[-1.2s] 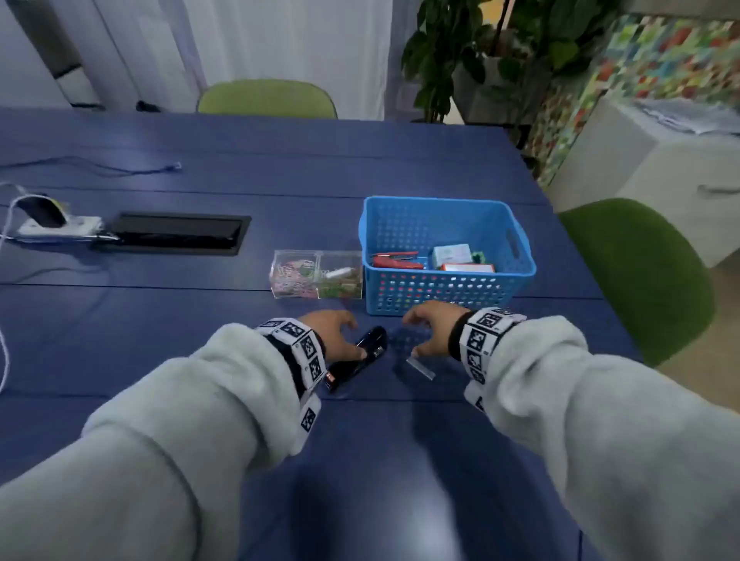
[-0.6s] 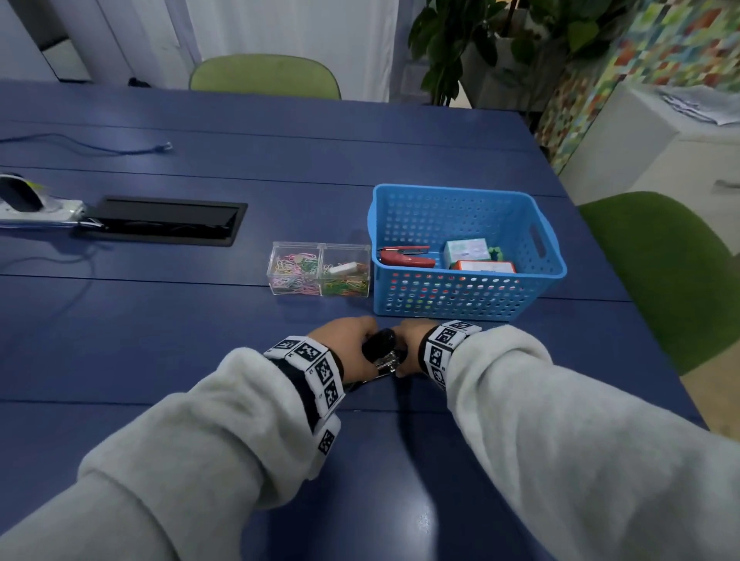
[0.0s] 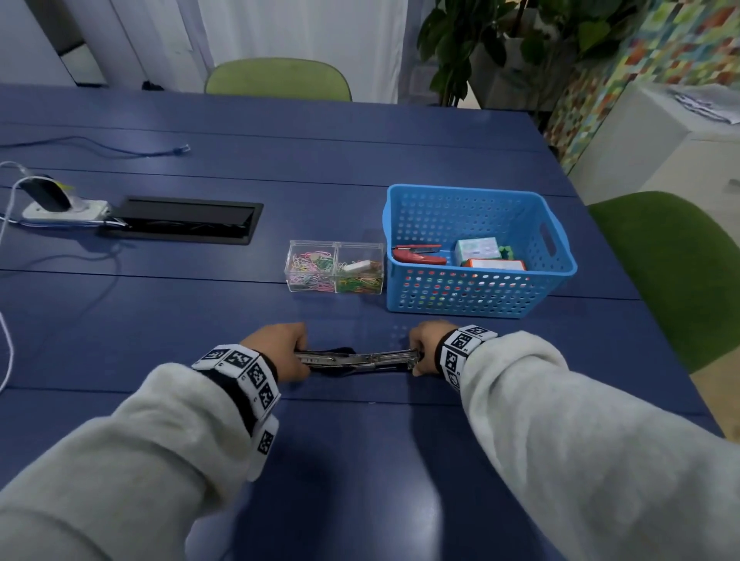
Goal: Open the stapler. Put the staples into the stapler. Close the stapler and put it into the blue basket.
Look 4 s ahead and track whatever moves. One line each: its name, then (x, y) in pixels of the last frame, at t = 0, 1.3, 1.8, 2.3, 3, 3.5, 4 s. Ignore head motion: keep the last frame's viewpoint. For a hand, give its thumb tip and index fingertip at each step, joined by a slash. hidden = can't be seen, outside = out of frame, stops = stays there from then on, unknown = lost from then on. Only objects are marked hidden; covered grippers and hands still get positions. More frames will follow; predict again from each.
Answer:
black stapler: (358, 361) (375, 364) (370, 364) (365, 363) (358, 352) (386, 340) (399, 344)
silver strip of staples: hidden (416, 343) (398, 354) (392, 358) (390, 348) hidden hidden
left hand: (303, 369)/(301, 354) (338, 370)/(371, 350) (337, 370)/(371, 351) (334, 370)/(362, 343) (307, 360)/(310, 341) (381, 349)/(384, 325) (397, 357)/(405, 329)
right hand: (412, 375)/(416, 355) (426, 354)/(423, 351) (403, 360)/(401, 357) (398, 359)/(396, 358) (406, 354)/(408, 347) (403, 346)/(405, 340) (388, 326)/(403, 339)

